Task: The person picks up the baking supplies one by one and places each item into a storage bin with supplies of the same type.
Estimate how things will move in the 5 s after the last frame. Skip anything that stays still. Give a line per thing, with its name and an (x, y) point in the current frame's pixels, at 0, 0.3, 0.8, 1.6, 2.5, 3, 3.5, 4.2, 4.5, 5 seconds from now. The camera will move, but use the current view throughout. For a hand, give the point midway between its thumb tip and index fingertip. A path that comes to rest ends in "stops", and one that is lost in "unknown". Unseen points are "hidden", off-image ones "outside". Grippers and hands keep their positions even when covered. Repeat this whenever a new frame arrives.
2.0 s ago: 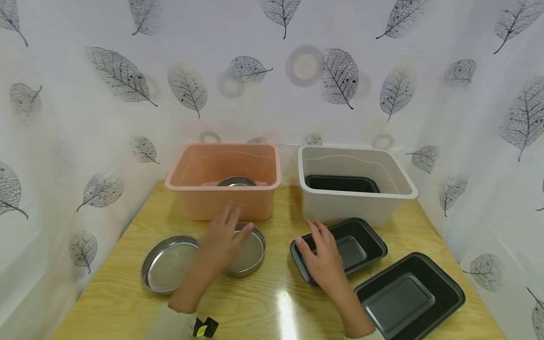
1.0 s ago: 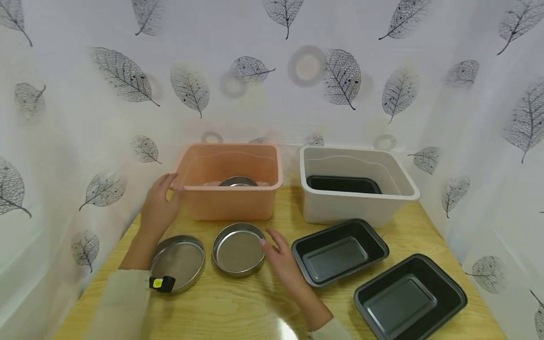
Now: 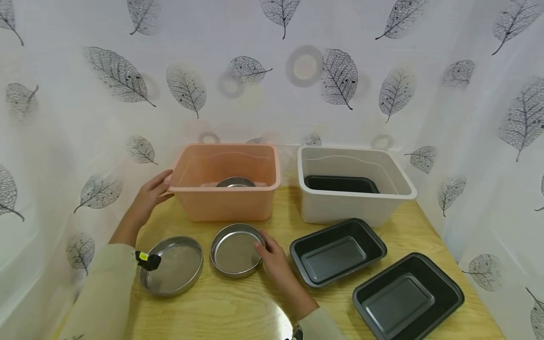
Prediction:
round steel cake pan: (237, 250) (237, 250) (235, 251) (236, 248) (236, 218) (236, 195) (235, 182) (230, 163) (229, 158) (225, 167)
right hand: (258, 237) (257, 238) (254, 240) (255, 239) (259, 211) (258, 190) (255, 175) (249, 155) (246, 151) (238, 156)

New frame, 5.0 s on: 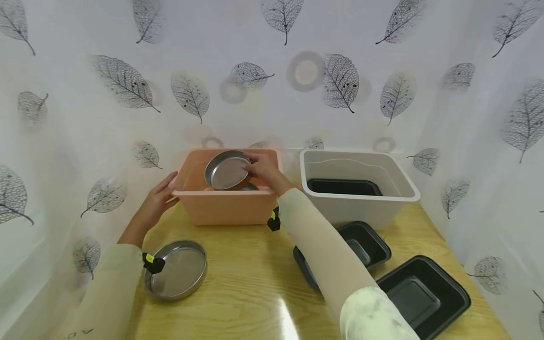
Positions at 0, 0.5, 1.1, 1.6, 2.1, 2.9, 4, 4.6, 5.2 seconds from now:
round steel cake pan: (229, 171) (231, 178) (239, 183) stops
right hand: (241, 159) (240, 166) (241, 173) (241, 172) (236, 167) (216, 188) (198, 248) (191, 252) (192, 253)

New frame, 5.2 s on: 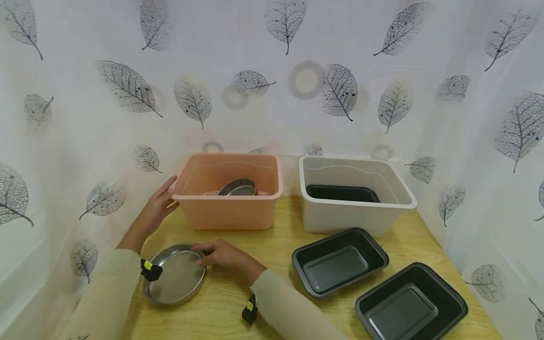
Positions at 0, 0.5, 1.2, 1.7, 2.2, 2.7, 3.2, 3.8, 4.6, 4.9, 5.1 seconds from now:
round steel cake pan: (174, 275) (185, 270) (206, 252) (221, 210) (237, 172) (244, 166) (238, 177) (240, 183) (234, 186) stops
right hand: (191, 257) (198, 251) (217, 229) (234, 188) (253, 157) (258, 152) (251, 164) (247, 171) (249, 166) (259, 163) (265, 164)

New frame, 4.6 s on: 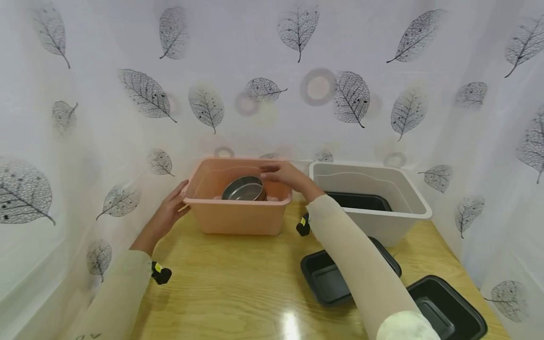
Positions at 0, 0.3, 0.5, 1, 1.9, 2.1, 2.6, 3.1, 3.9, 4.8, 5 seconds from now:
black loaf pan: (333, 276) (333, 276) (333, 276) (333, 276) (333, 276) (333, 276) (333, 276) (333, 276) (356, 272) stops
left hand: (184, 185) (185, 185) (184, 185) (185, 186) (174, 209) (186, 222) (233, 241) (274, 253) (314, 261) stops
right hand: (259, 171) (269, 168) (275, 169) (305, 170) (393, 186) (407, 193) (420, 203) (421, 206) unknown

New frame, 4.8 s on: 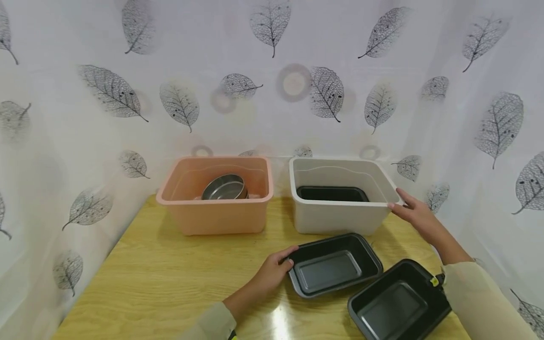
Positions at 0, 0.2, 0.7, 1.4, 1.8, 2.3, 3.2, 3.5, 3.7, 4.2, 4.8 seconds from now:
black loaf pan: (333, 265) (331, 265) (329, 255) (330, 238) (336, 213) (343, 185) (343, 172) (346, 175) (347, 180) (345, 184) (343, 186)
left hand: (296, 253) (295, 252) (292, 244) (287, 225) (288, 201) (296, 173) (306, 157) (313, 159) (316, 163) (322, 166) (323, 167)

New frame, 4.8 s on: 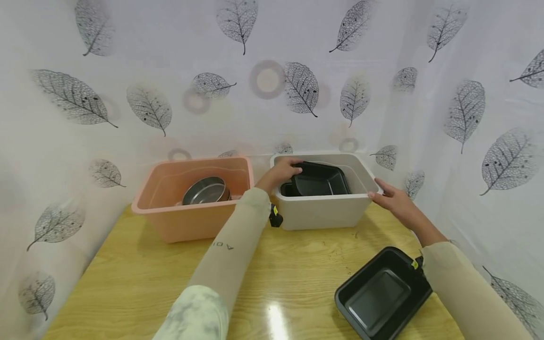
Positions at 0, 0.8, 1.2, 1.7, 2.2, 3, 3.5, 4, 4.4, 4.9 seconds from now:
left hand: (302, 164) (302, 159) (307, 162) (309, 173) (314, 190) (318, 246) (331, 276) (347, 295) (350, 296) (344, 284)

